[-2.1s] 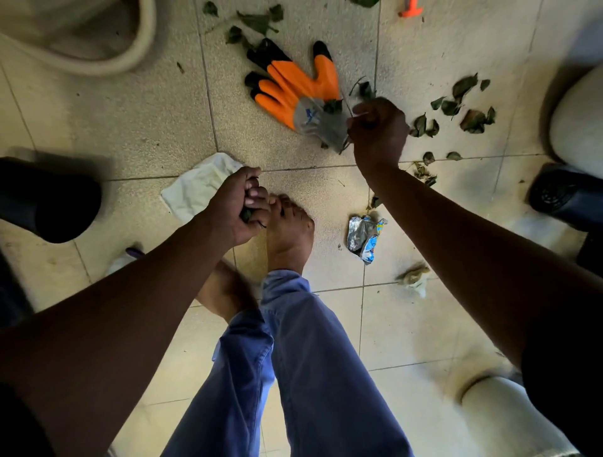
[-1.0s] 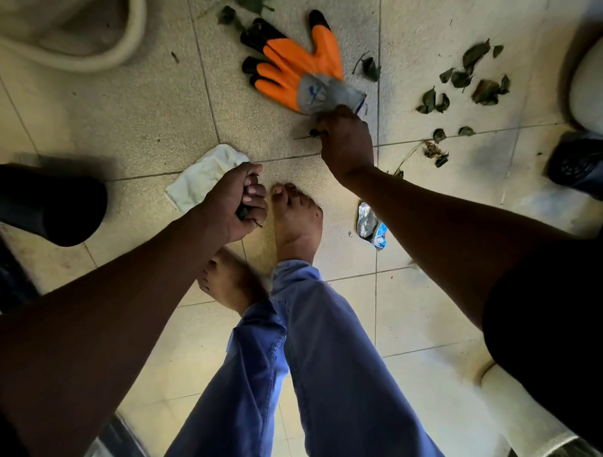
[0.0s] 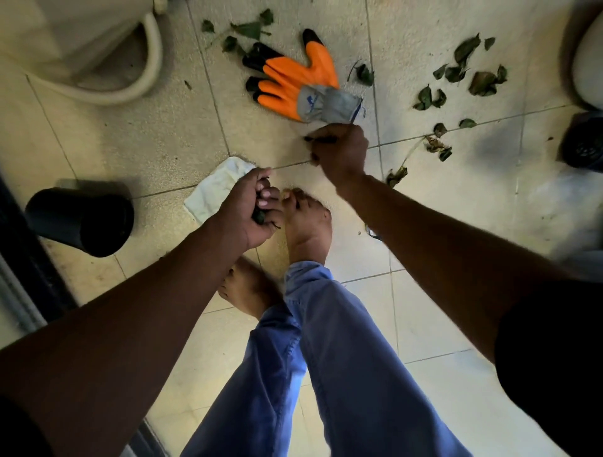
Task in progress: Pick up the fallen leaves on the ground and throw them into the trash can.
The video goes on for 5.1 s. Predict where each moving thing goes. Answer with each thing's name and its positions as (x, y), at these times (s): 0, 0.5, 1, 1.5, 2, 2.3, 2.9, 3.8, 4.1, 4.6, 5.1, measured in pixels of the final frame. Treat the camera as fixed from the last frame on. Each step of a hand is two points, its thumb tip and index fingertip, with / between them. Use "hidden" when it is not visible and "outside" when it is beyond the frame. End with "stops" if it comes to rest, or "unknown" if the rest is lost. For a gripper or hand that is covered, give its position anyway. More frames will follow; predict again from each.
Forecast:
bunch of dark green leaves: (260, 211) (305, 193) (304, 204) (304, 212) (307, 212) (310, 198) (313, 198) (321, 205) (314, 200) (314, 194) (313, 193)
left hand: (273, 174)/(257, 188) (322, 155)/(315, 171) (302, 196)/(309, 202) (317, 189)/(307, 192) (328, 189)/(313, 194) (334, 172)/(319, 175) (337, 174)/(321, 176) (341, 180)/(336, 184) (336, 173)/(322, 177) (335, 169)/(320, 172) (334, 164)/(319, 168)
right hand: (313, 144)/(309, 140) (318, 187)/(311, 174) (282, 262)/(293, 227) (397, 197)/(397, 176) (391, 184)/(419, 158) (409, 172)/(405, 170) (439, 150)/(434, 141) (455, 130)/(454, 113) (452, 135)/(445, 135) (449, 111)/(445, 102) (438, 111)/(431, 108)

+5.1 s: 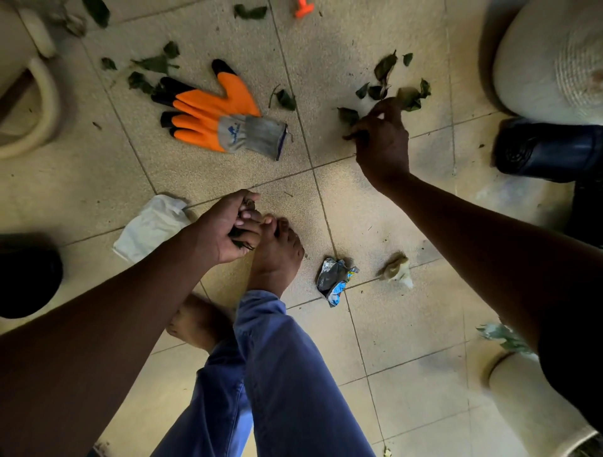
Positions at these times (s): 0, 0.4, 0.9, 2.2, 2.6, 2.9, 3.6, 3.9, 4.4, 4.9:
bunch of dark green leaves: (237, 231) (230, 239) (234, 233) (190, 227) (53, 309) outside (31, 419) (46, 389) (203, 298) (228, 260)
left hand: (259, 197)/(239, 206) (253, 205)/(232, 215) (254, 199)/(235, 208) (189, 168)/(209, 191) (72, 222)/(71, 288) outside/(11, 369) (69, 337)/(44, 408) (70, 320)/(82, 341) (204, 264)/(185, 294) (234, 230)/(218, 249)
right hand: (361, 133)/(355, 129) (353, 118)/(345, 110) (367, 117)/(362, 115) (169, 207)/(183, 194) (48, 351)/(46, 334) outside outside (42, 423)/(37, 366) (258, 232)/(252, 228) (290, 168)/(286, 168)

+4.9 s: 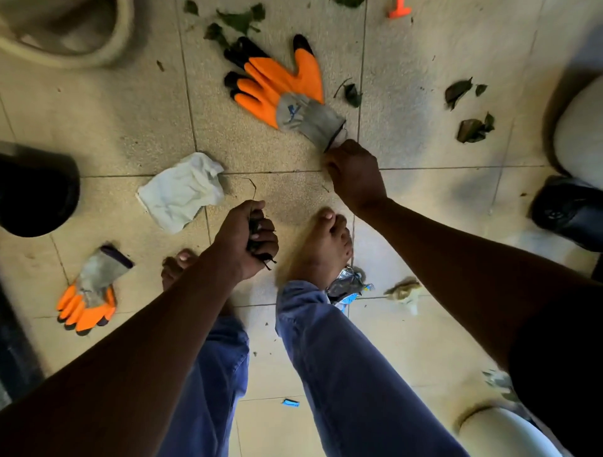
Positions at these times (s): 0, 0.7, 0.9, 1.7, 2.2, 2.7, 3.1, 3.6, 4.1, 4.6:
bunch of dark green leaves: (255, 236) (263, 210) (263, 211) (283, 206) (273, 207) (280, 198) (275, 207) (269, 212) (272, 219) (269, 206)
left hand: (269, 208)/(250, 222) (277, 177)/(257, 189) (277, 181)/(258, 193) (299, 178)/(281, 189) (288, 179)/(268, 190) (297, 169)/(278, 178) (294, 179)/(275, 187) (289, 185)/(270, 193) (293, 191)/(274, 199) (287, 171)/(267, 185)
right hand: (337, 163)/(332, 162) (358, 99)/(346, 89) (360, 97)/(353, 94) (380, 111)/(372, 101) (365, 119)/(360, 115) (480, 85)/(471, 91) (468, 107)/(457, 96) (480, 144)/(508, 124) (480, 118)/(473, 130) (342, 166)/(346, 155)

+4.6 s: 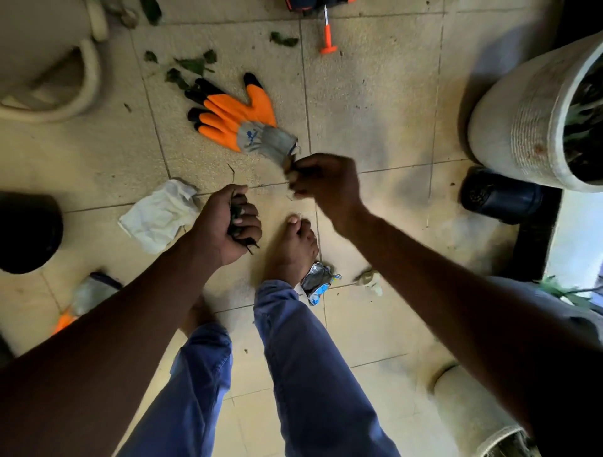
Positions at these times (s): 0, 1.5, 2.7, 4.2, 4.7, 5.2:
bunch of dark green leaves: (237, 222) (175, 293) (306, 339) outside outside outside
left hand: (249, 191)/(233, 206) (122, 373)/(85, 434) (358, 456)/outside outside outside outside
right hand: (293, 183)/(295, 174) outside outside outside outside outside

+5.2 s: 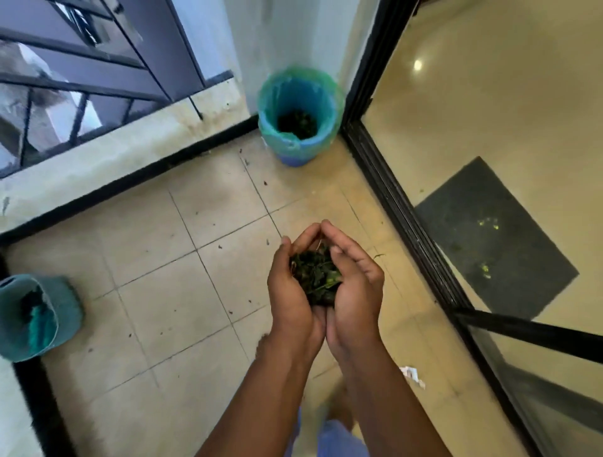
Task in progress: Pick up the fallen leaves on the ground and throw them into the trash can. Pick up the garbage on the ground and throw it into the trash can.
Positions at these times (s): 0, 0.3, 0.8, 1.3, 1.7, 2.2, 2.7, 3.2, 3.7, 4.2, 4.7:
bunch of dark green leaves: (317, 274) (305, 207) (301, 126) (297, 120) (297, 120) (297, 120) hidden hidden hidden hidden hidden
left hand: (289, 245)/(317, 236) (270, 152)/(297, 142) (279, 59)/(299, 68) (273, 49)/(284, 70) (310, 78)/(327, 94) (382, 284)/(391, 292) outside outside outside outside outside
right hand: (333, 254)/(327, 229) (317, 152)/(304, 141) (317, 69)/(314, 79) (323, 64)/(317, 82) (349, 104)/(342, 99) (417, 319)/(411, 313) outside outside outside outside outside

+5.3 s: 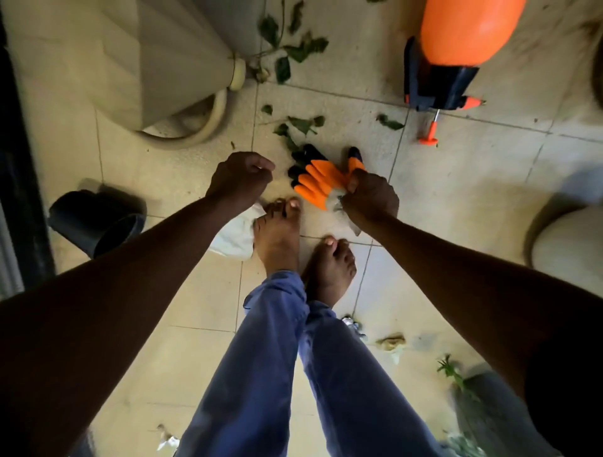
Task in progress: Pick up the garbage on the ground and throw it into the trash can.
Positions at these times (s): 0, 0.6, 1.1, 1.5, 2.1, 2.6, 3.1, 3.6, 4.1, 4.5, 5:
orange and grey work glove: (327, 181) (370, 213) stops
bunch of green leaves with stems: (302, 124) (302, 124) (302, 124) (302, 130) (260, 163) (247, 163) (232, 170) (233, 172) (238, 176) (241, 166) (253, 172)
left hand: (270, 173)/(279, 169) (289, 164)/(296, 160) (269, 170)/(280, 167) (260, 178)/(271, 173) (255, 134)/(273, 139) (235, 135)/(243, 148) (223, 140)/(229, 155) (224, 141)/(231, 159) (227, 147)/(234, 163) (235, 147)/(255, 143) (235, 141)/(243, 153)
right hand: (345, 199)/(349, 175) (391, 169)/(390, 151) (344, 136)/(336, 114) (313, 134)/(307, 132) (257, 173)/(253, 146) (267, 104)/(267, 78) (277, 77)/(267, 74) (263, 49)/(296, 17) (291, 80)/(281, 78) (237, 156)/(225, 150) (259, 162)/(256, 158)

